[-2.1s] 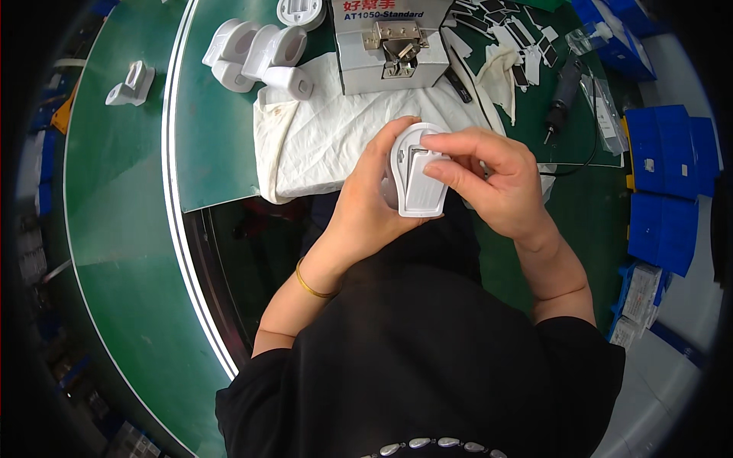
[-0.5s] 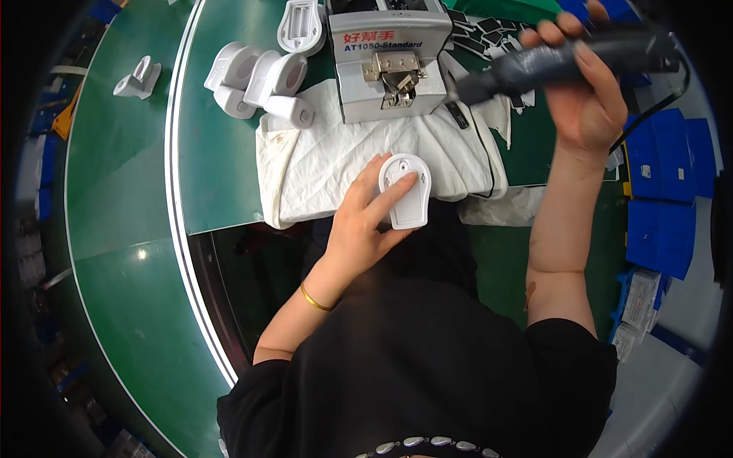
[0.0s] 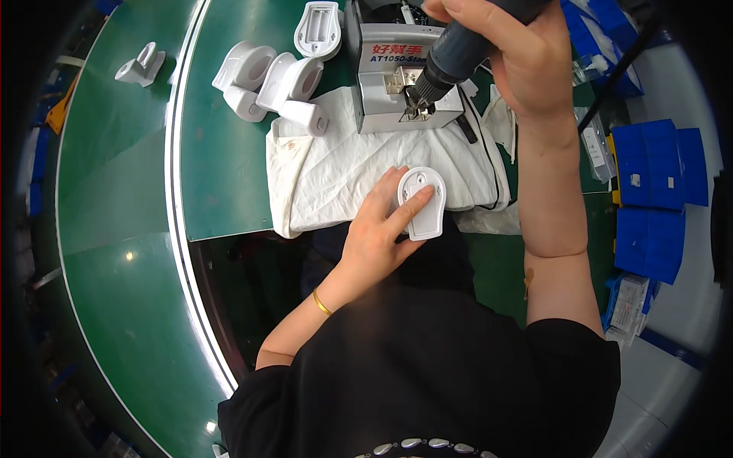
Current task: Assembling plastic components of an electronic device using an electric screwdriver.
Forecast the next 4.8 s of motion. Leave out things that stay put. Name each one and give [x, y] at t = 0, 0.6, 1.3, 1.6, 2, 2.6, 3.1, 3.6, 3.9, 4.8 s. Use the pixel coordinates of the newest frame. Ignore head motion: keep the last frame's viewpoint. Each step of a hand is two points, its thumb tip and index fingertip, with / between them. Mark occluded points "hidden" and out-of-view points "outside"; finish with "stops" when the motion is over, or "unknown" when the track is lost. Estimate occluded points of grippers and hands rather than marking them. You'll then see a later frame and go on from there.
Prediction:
white plastic device housing: [421, 203] [428, 201] [432, 200] [431, 200] [426, 201] [446, 185] [543, 178] [498, 196] [465, 190] [402, 202]
dark electric screwdriver: [472, 40] [577, 130] [565, 109] [563, 102] [579, 117] [565, 133] stops
small white wiping cloth: [500, 120] [500, 120] [500, 120] [500, 120] [500, 120] [500, 120] [547, 123] [605, 65] [583, 54] [452, 223]
white battery cover: [424, 212] [430, 211] [435, 212] [434, 211] [429, 209] [448, 191] [546, 167] [499, 190] [465, 182] [407, 201]
left hand: [416, 234]/[432, 190] [423, 235]/[439, 186] [426, 236]/[439, 186] [427, 235]/[440, 184] [430, 231]/[437, 182] [456, 227]/[432, 141] [548, 211]/[544, 124] [503, 236]/[495, 150] [481, 228]/[443, 139] [417, 230]/[368, 160]
right hand: outside [531, 120]/[536, 44] [498, 104]/[510, 51] [506, 97]/[510, 41] [574, 80]/[573, 86] [505, 131]/[510, 129] [546, 139]/[547, 131] [603, 77]/[599, 66] [584, 67]/[578, 55] [446, 249]/[427, 237]

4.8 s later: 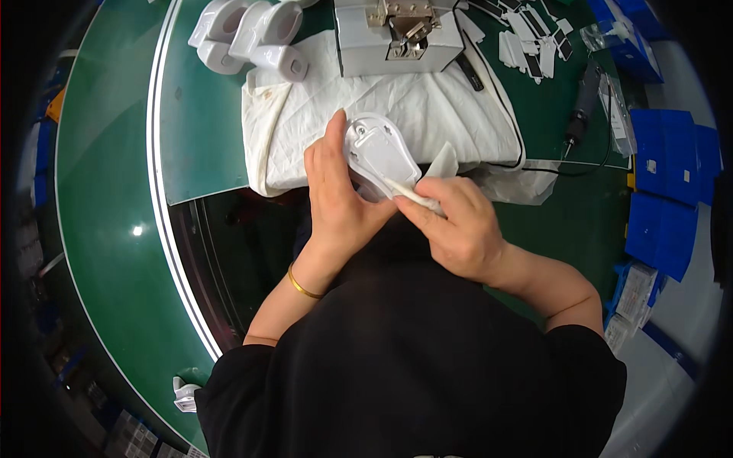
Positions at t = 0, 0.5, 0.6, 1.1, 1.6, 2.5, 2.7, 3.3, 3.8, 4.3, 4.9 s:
white plastic device housing: [380, 156] [380, 156] [382, 157] [386, 156] [389, 159] [389, 159] [389, 161] [388, 162] [379, 158] [374, 160] [106, 93]
small white wiping cloth: [433, 183] [422, 200] [430, 195] [431, 181] [426, 183] [425, 184] [423, 186] [424, 185] [488, 44] stops
left hand: [400, 184]/[340, 112] [398, 183]/[342, 109] [400, 183]/[344, 107] [402, 181]/[346, 108] [404, 181]/[349, 110] [401, 184]/[351, 113] [402, 184]/[350, 113] [400, 185]/[351, 110] [401, 189]/[336, 104] [314, 200]/[331, 144] [132, 139]/[97, 158]
right hand: [425, 210]/[401, 197] [431, 211]/[417, 189] [421, 207]/[418, 185] [423, 194]/[424, 184] [417, 195]/[422, 191] [414, 197]/[418, 192] [414, 198]/[419, 194] [411, 197]/[416, 193] [519, 52]/[529, 34] [386, 204]/[374, 142] [391, 197]/[374, 168]

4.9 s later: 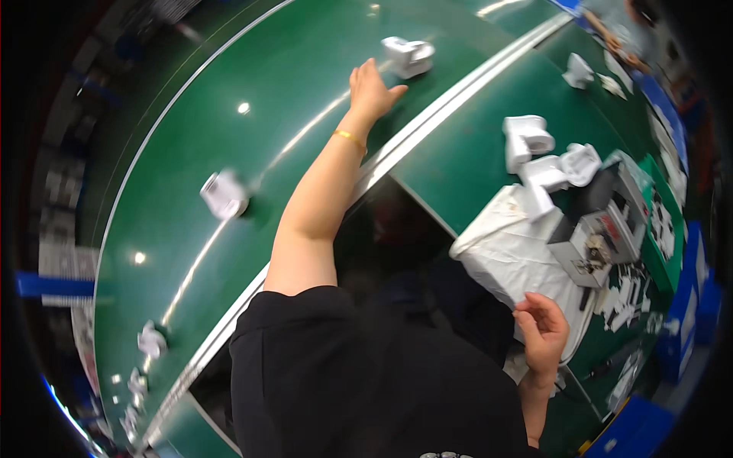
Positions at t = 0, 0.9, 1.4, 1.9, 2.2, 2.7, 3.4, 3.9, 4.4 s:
white plastic device housing: [226, 195] [548, 321] [530, 312] [520, 311] [522, 311] [520, 308] [547, 337] [528, 318] [533, 324]
small white wiping cloth: [606, 288] [606, 288] [606, 288] [606, 288] [606, 288] [606, 288] [590, 310] [562, 331] [556, 335]
white battery cover: hidden hidden hidden [559, 329] [559, 321] [588, 336] stops
left hand: [401, 89]/[368, 59] [523, 334]/[581, 291] [523, 351]/[560, 279] [510, 334]/[549, 289] [510, 334]/[547, 286] [514, 332]/[550, 274] [531, 356]/[581, 308] [511, 331]/[552, 290] [516, 336]/[554, 295]
right hand: [514, 316]/[522, 296] [576, 329]/[578, 299] [612, 304]/[615, 301] [566, 327]/[582, 307] [568, 322]/[578, 306] [601, 323]/[606, 318] [591, 331]/[594, 331] [550, 347]/[559, 339] [534, 352]/[540, 338]

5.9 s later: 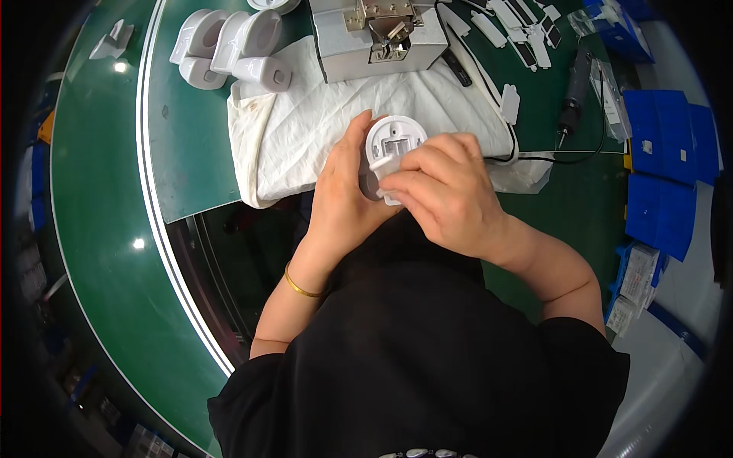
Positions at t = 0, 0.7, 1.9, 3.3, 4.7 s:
white plastic device housing: [393, 152] [392, 162] [398, 155] [413, 179] [398, 161]
small white wiping cloth: [387, 169] [402, 105] [475, 23] stops
white battery cover: [510, 104] [510, 104] [500, 108] [421, 204] [400, 171]
left hand: [406, 190]/[364, 108] [407, 187]/[363, 109] [408, 189]/[365, 109] [408, 197]/[367, 111] [405, 197]/[413, 146]
right hand: [401, 196]/[396, 186] [409, 147]/[403, 136] [492, 95]/[493, 75] [422, 180]/[425, 103] outside

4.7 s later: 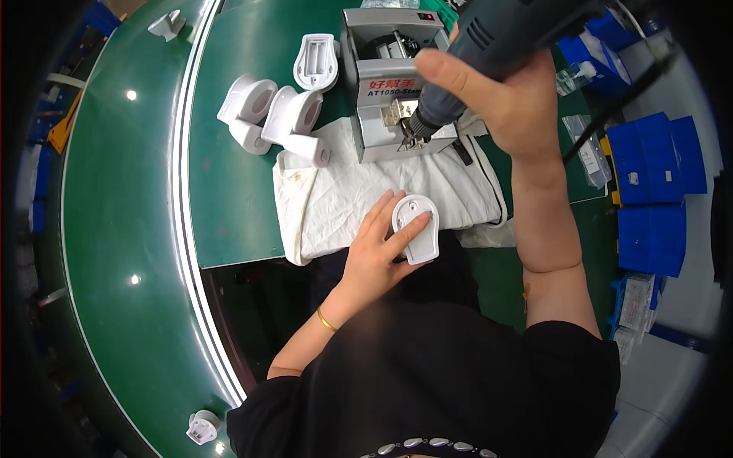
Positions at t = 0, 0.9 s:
dark electric screwdriver: [493, 48] [531, 185]
right hand: [433, 67]/[444, 27] [462, 179]/[480, 122]

